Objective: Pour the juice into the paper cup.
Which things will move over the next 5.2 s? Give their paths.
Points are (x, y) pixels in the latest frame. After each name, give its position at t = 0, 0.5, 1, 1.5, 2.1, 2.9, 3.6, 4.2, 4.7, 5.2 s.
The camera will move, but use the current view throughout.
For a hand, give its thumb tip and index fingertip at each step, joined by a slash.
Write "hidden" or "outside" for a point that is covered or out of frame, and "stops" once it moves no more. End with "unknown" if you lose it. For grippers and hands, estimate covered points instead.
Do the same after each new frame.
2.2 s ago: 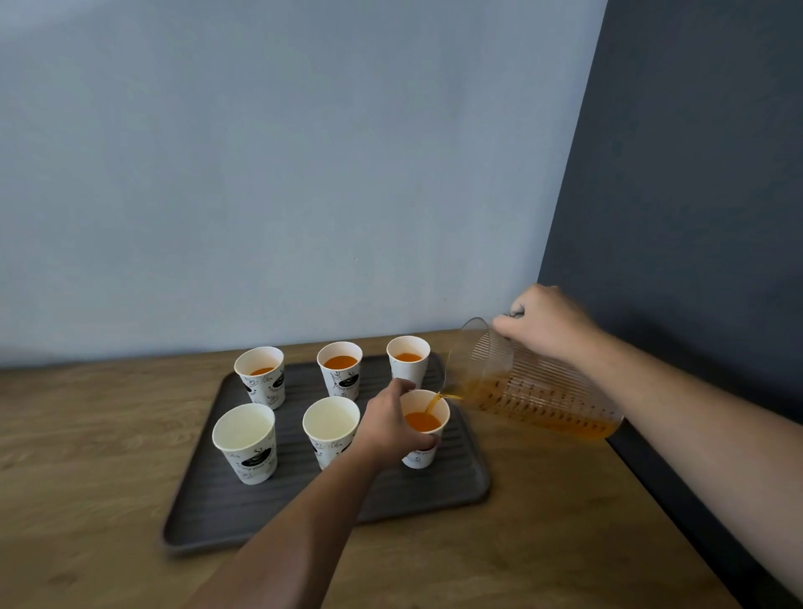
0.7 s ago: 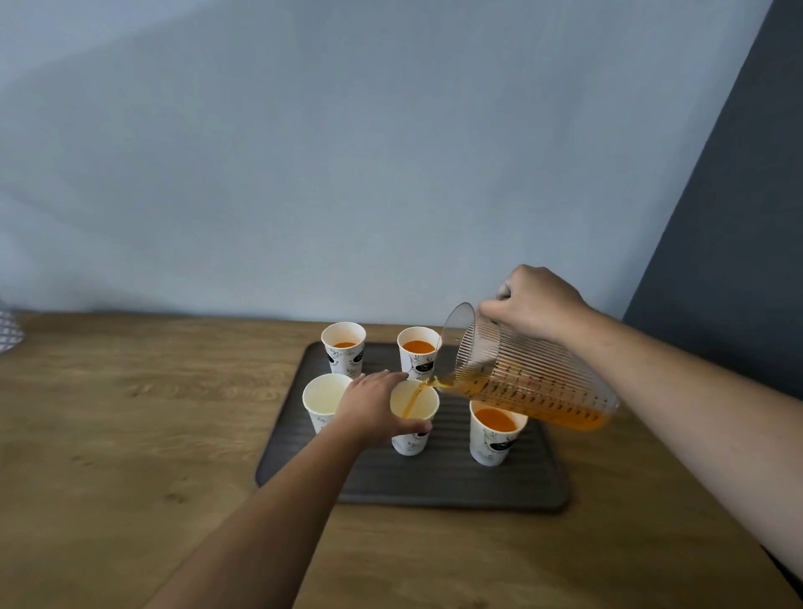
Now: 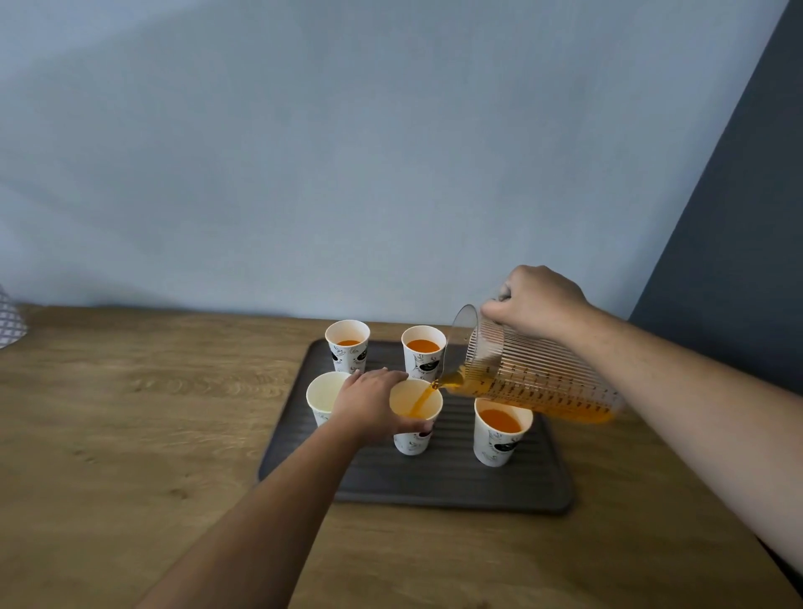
clear plastic measuring jug: (533, 370) (534, 368) (533, 368) (536, 367) (532, 367) (437, 344) (415, 351) stops
left hand: (433, 421)/(408, 373) (430, 422)/(407, 373) (429, 422)/(406, 373) (429, 421)/(406, 373) (431, 425)/(403, 364) (349, 430)/(307, 368) (354, 426)/(323, 375) stops
right hand: (488, 305)/(517, 315) (489, 304)/(516, 315) (490, 304)/(518, 315) (489, 303)/(515, 314) (491, 299)/(522, 305) (400, 276)/(430, 277) (365, 296)/(388, 303) (369, 295)/(392, 303) stops

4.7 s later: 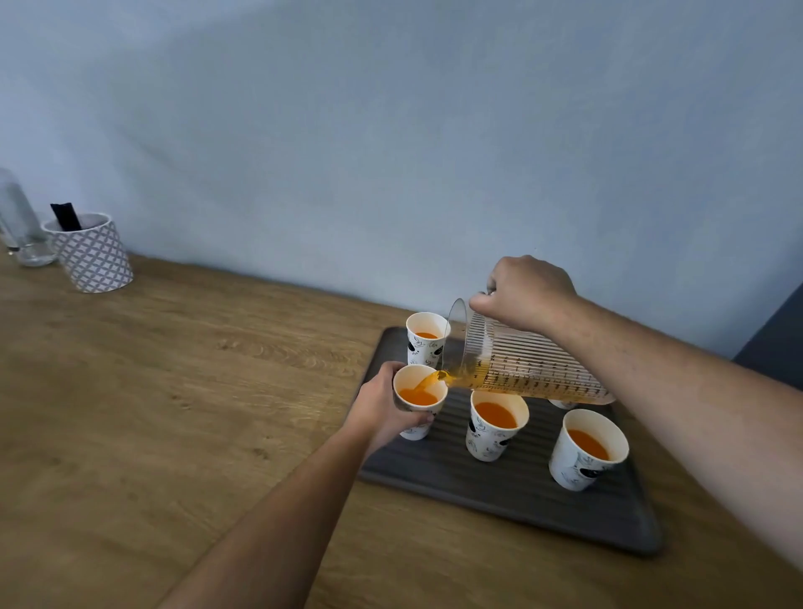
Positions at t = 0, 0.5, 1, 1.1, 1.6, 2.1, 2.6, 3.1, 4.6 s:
clear plastic measuring jug: (527, 355) (524, 358) (538, 353) (546, 348) (671, 366) (762, 431) (758, 429) (752, 438) (697, 343)
left hand: (435, 417)/(409, 365) (434, 417)/(407, 366) (437, 418)/(403, 357) (441, 417)/(401, 350) (543, 432)/(519, 348) (606, 473)/(582, 399) (604, 463)/(579, 400) (608, 465)/(579, 396) (592, 381)/(562, 333)
right hand: (478, 295)/(505, 306) (476, 296)/(504, 310) (504, 285)/(533, 294) (517, 277)/(547, 284) (661, 276)/(710, 289) (716, 348)/(772, 362) (688, 351)/(737, 376) (706, 359)/(768, 375) (643, 291)/(673, 308)

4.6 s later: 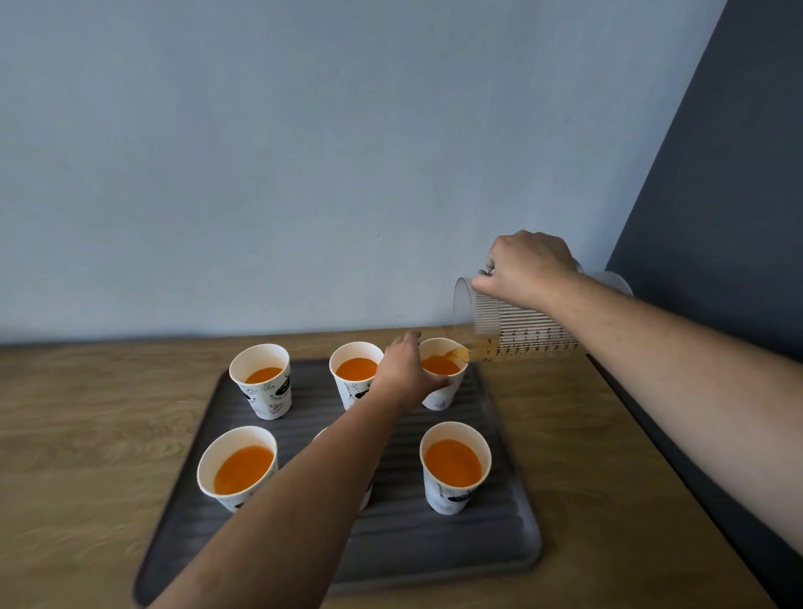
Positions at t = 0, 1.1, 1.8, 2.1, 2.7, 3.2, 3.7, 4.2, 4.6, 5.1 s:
clear plastic measuring jug: (537, 319) (423, 289) (339, 309) (334, 309) (320, 286) (310, 282) (314, 300) (425, 267) (590, 332) (592, 389)
left hand: (455, 378)/(419, 329) (253, 340)/(229, 303) (274, 390)/(244, 351) (274, 385)/(245, 350) (273, 386)/(245, 350) (274, 386)/(246, 351) (272, 385)/(240, 348) (319, 361)/(282, 305) (477, 459)/(453, 374) (498, 483)/(466, 407)
right hand: (477, 271)/(507, 285) (387, 207)/(416, 214) (272, 260)/(292, 263) (254, 270)/(281, 277) (232, 284)/(260, 288) (225, 291)/(253, 293) (256, 253)/(291, 275) (477, 187)/(501, 210) (699, 291)/(706, 325) (675, 377)/(641, 382)

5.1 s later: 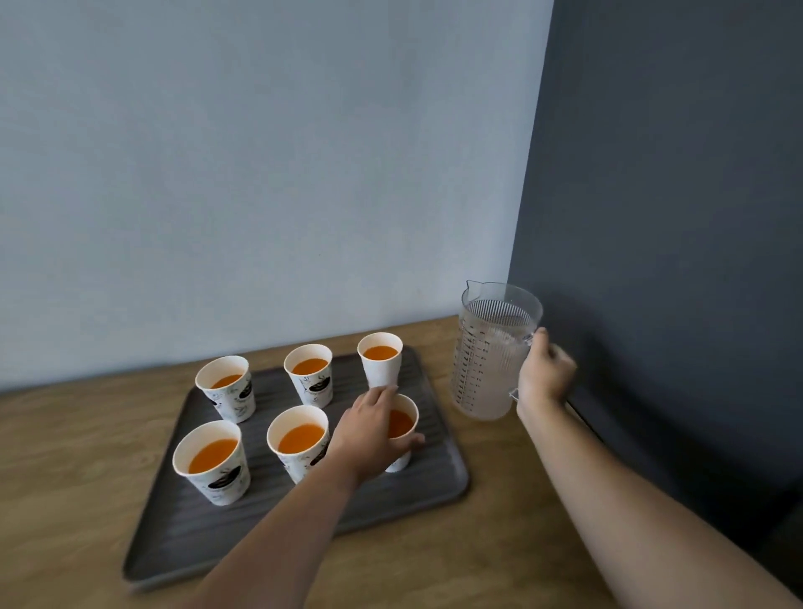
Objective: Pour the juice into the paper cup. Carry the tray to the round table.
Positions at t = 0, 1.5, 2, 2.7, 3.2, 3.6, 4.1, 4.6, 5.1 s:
dark ribbed serving tray: (301, 455) (301, 455) (313, 451) (308, 452) (303, 468) (307, 498) outside outside outside
left hand: (424, 432)/(397, 380) (184, 406)/(155, 399) (186, 460)/(170, 451) (165, 452)/(160, 434) (148, 464)/(146, 442) (137, 466)/(141, 441) (206, 566)/(212, 525) outside outside
right hand: (542, 329)/(522, 338) (409, 379)/(417, 367) (415, 392)/(427, 393) (422, 397)/(426, 371) (428, 407)/(431, 379) (463, 436)/(466, 401) outside/(682, 553) outside unknown

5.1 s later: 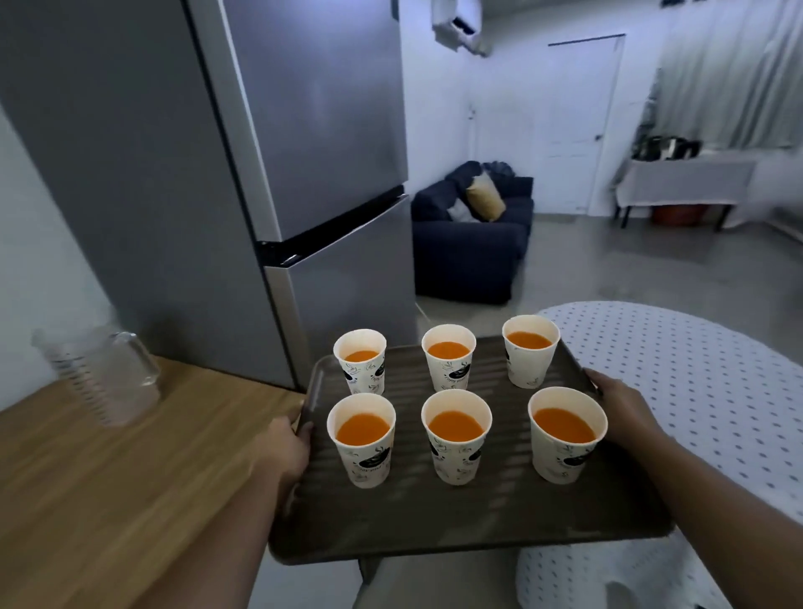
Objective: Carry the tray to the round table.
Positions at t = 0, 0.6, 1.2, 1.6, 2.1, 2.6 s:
dark ribbed serving tray: (458, 446) (616, 423) (646, 375) (649, 364) stops
left hand: (307, 420)/(296, 419) (484, 376)/(475, 360) (549, 328)/(545, 318) (567, 323)/(562, 315) (572, 324)/(569, 316) (572, 326)/(568, 316)
right hand: (584, 394)/(587, 367) (762, 398)/(758, 378) (778, 374)/(785, 363) (762, 366)/(771, 358) (748, 363)/(754, 354) (747, 367)/(757, 360)

